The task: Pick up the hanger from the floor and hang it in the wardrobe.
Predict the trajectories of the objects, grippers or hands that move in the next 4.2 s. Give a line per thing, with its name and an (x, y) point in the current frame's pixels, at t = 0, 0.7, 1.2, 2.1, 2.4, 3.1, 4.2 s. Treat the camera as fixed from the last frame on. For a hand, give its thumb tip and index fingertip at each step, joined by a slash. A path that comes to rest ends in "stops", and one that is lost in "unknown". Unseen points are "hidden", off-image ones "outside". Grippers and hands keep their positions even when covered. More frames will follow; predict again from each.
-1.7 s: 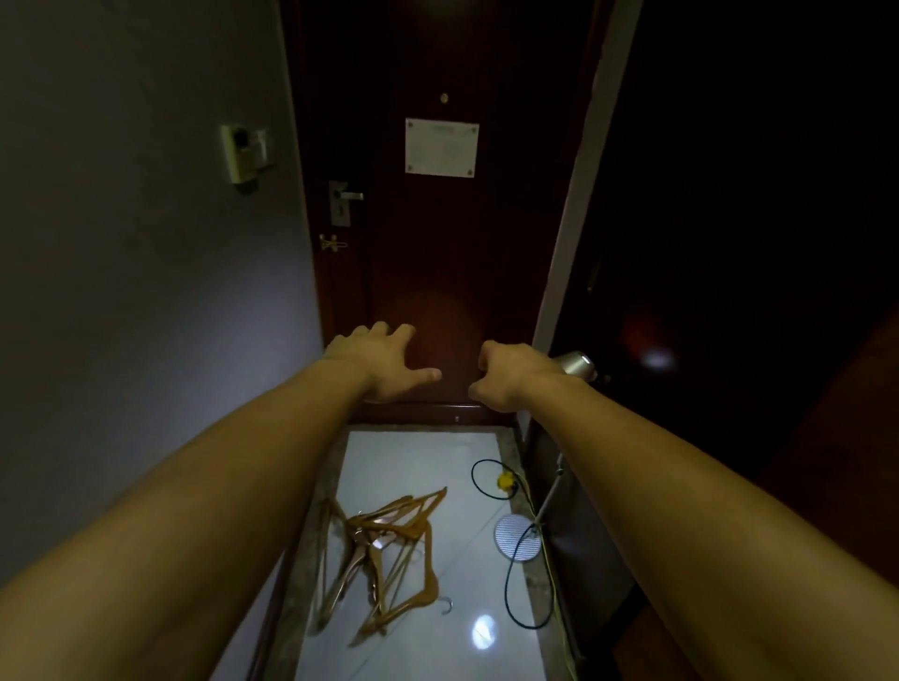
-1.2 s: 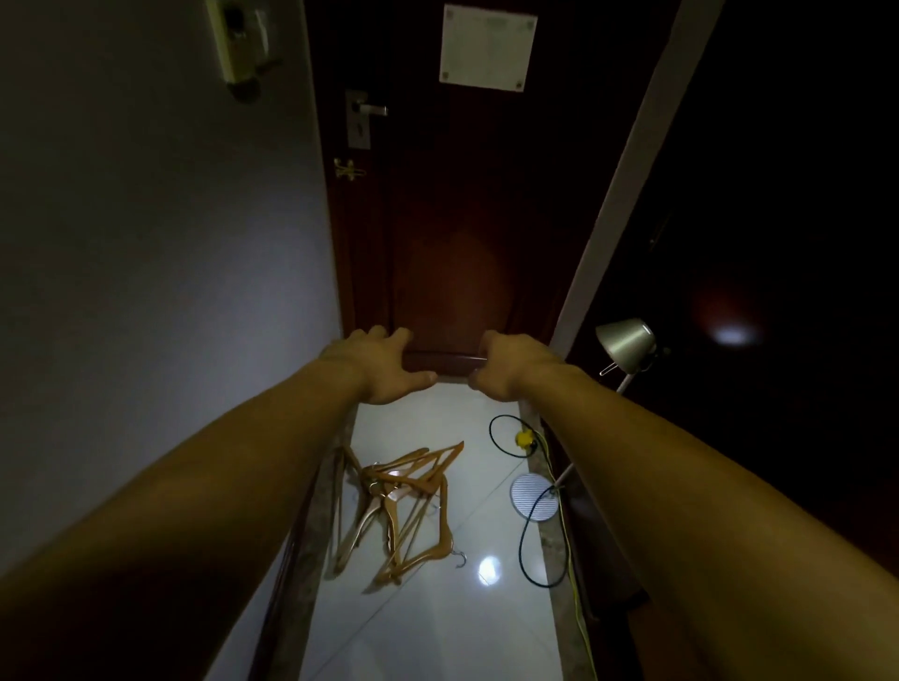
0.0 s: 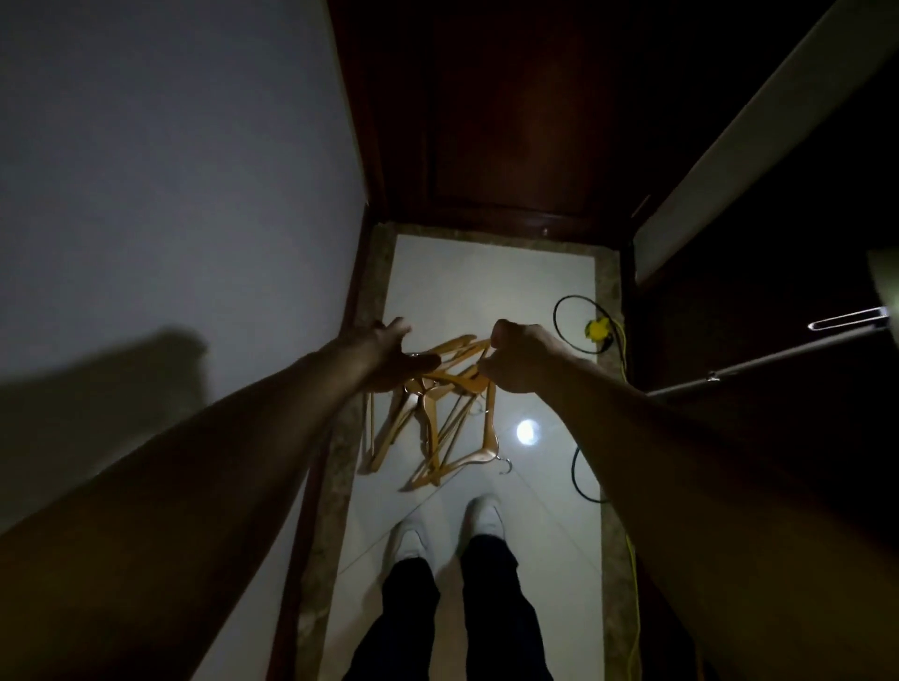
wooden hanger with metal hook: (471, 382) (471, 382) (471, 382) (470, 386) (473, 382) (472, 385) (438, 370)
wooden hanger with metal hook: (483, 449) (483, 449) (483, 449) (485, 446) (492, 455) (514, 441) (519, 434)
left hand: (438, 357)/(412, 327) (435, 406)/(419, 386) (434, 429)/(422, 423) (454, 389)/(452, 379) (454, 384)/(452, 375) (453, 389)/(452, 379) (439, 373)/(429, 375)
right hand: (482, 362)/(492, 351) (466, 420)/(473, 406) (456, 441)/(463, 434) (461, 453)/(464, 449) (473, 470)/(472, 462) (491, 450)/(490, 445) (507, 436)/(504, 434)

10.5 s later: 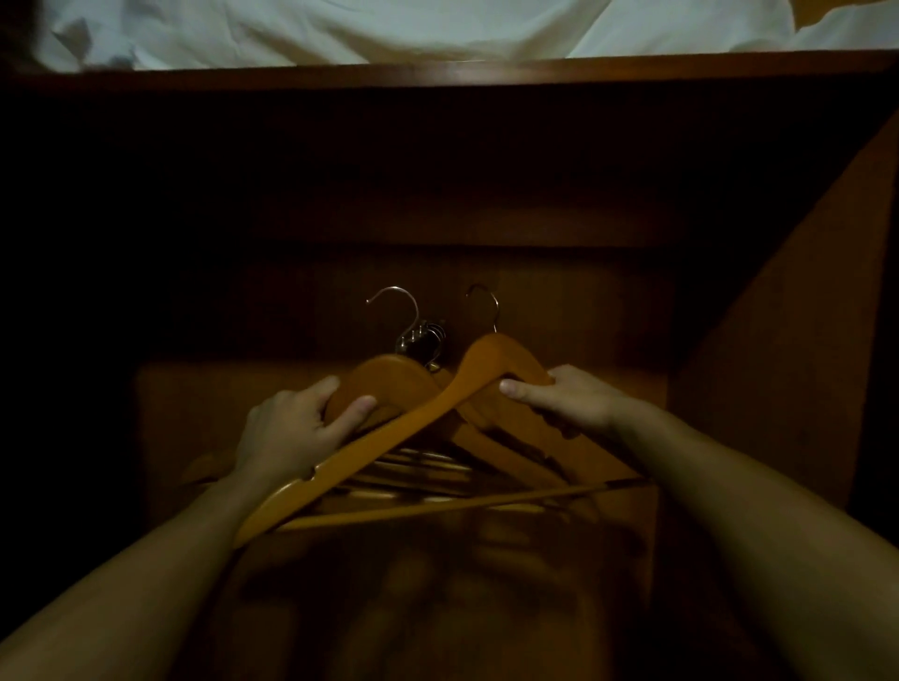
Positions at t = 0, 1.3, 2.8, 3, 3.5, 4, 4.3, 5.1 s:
wooden hanger with metal hook: (389, 390) (391, 565) (386, 481) (385, 482) (389, 470) (426, 453) (438, 417) (424, 404)
wooden hanger with metal hook: (489, 368) (447, 389) (435, 391) (434, 390) (438, 395) (422, 393) (422, 393) hidden
left hand: (369, 402)/(342, 406) (382, 564)/(358, 572) (375, 479)/(351, 492) (374, 479)/(352, 490) (375, 467)/(355, 483) (417, 454)/(396, 470) (424, 423)/(400, 448) (395, 438)/(386, 433)
right hand: (500, 383)/(530, 409) (455, 380)/(468, 404) (433, 395)/(464, 403) (431, 395)/(466, 412) (445, 410)/(480, 423) (438, 435)/(471, 461) (463, 458)/(490, 465) (442, 436)/(479, 448)

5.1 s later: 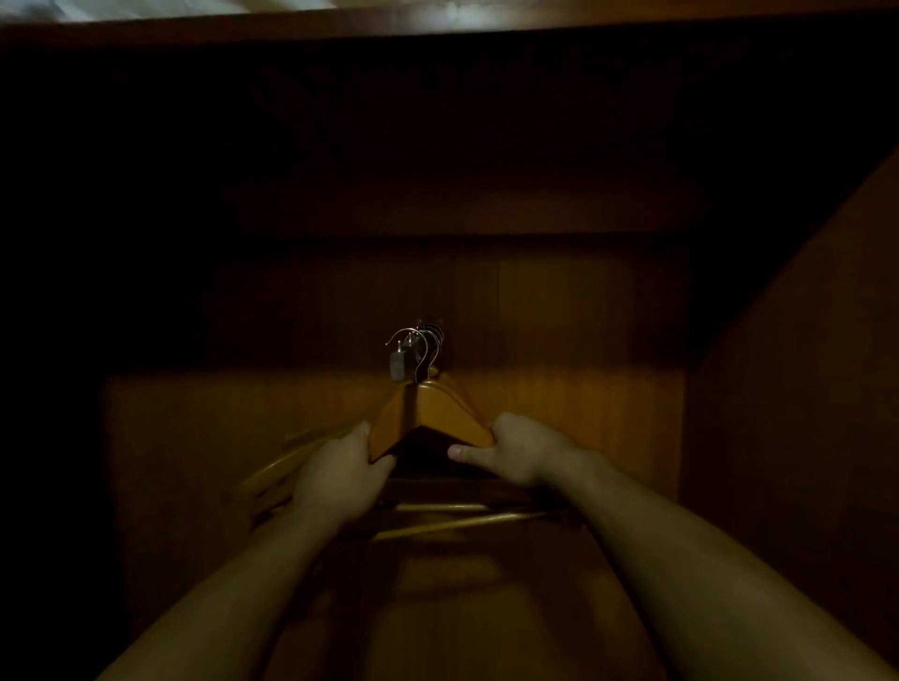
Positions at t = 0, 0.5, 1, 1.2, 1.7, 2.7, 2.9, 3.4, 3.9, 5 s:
left hand: (394, 453)/(383, 448) (377, 445)/(349, 426) (356, 453)/(334, 415) (347, 463)/(319, 427) (243, 514)/(208, 455) unknown
right hand: (446, 449)/(486, 460) (442, 454)/(480, 442) (450, 465)/(488, 430) (446, 459)/(483, 433) (328, 519)/(361, 487) unknown

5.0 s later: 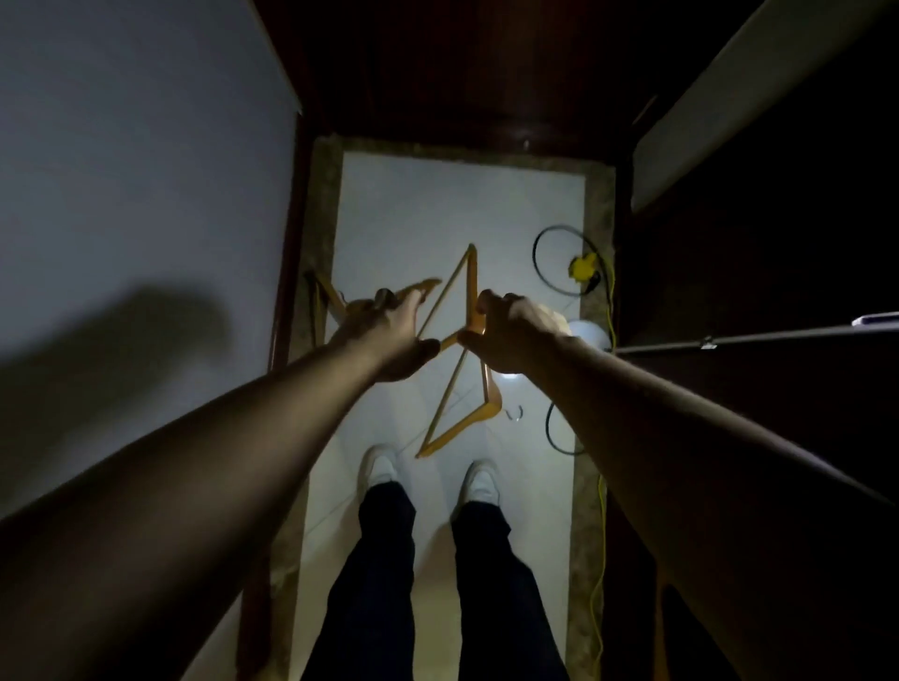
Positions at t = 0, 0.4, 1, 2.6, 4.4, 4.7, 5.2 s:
wooden hanger with metal hook: (468, 320) (468, 320) (468, 320) (486, 333) hidden hidden hidden
left hand: (438, 338)/(421, 292) (429, 394)/(417, 368) (438, 391)/(429, 374) (457, 371)/(453, 360) unknown
right hand: (455, 331)/(479, 311) (461, 388)/(477, 376) (462, 394)/(471, 391) (486, 352)/(494, 357) unknown

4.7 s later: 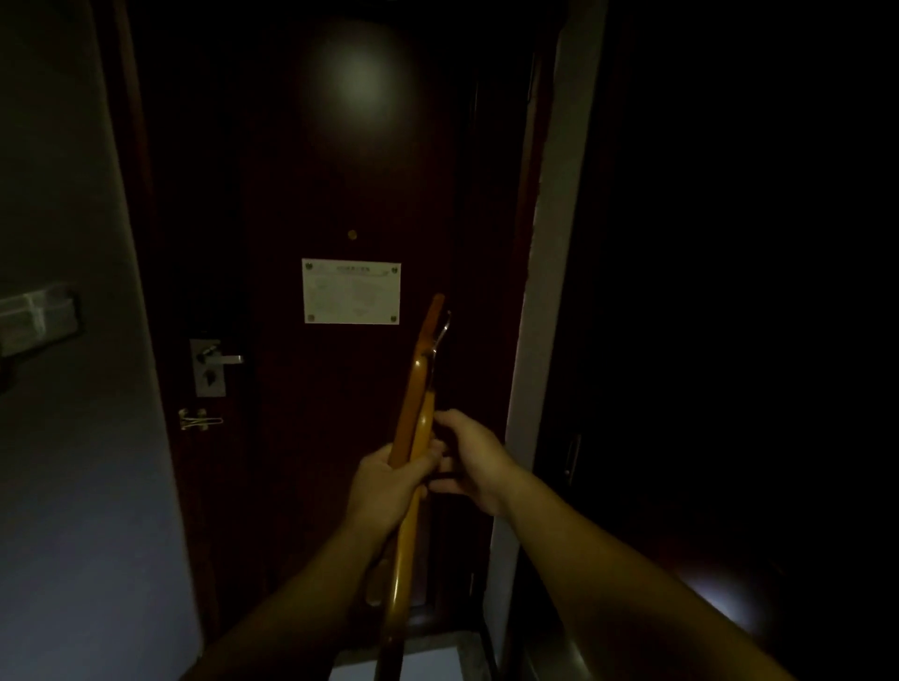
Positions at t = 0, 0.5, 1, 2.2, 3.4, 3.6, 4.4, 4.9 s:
wooden hanger with metal hook: (417, 386) (454, 406) (543, 430) hidden hidden hidden hidden hidden
wooden hanger with metal hook: (421, 449) (453, 477) (658, 586) hidden hidden hidden hidden hidden
left hand: (439, 448)/(440, 453) (438, 469)/(440, 488) (571, 583)/(562, 588) unknown
right hand: (435, 415)/(412, 438) (429, 463)/(430, 464) (658, 628)/(667, 620) unknown

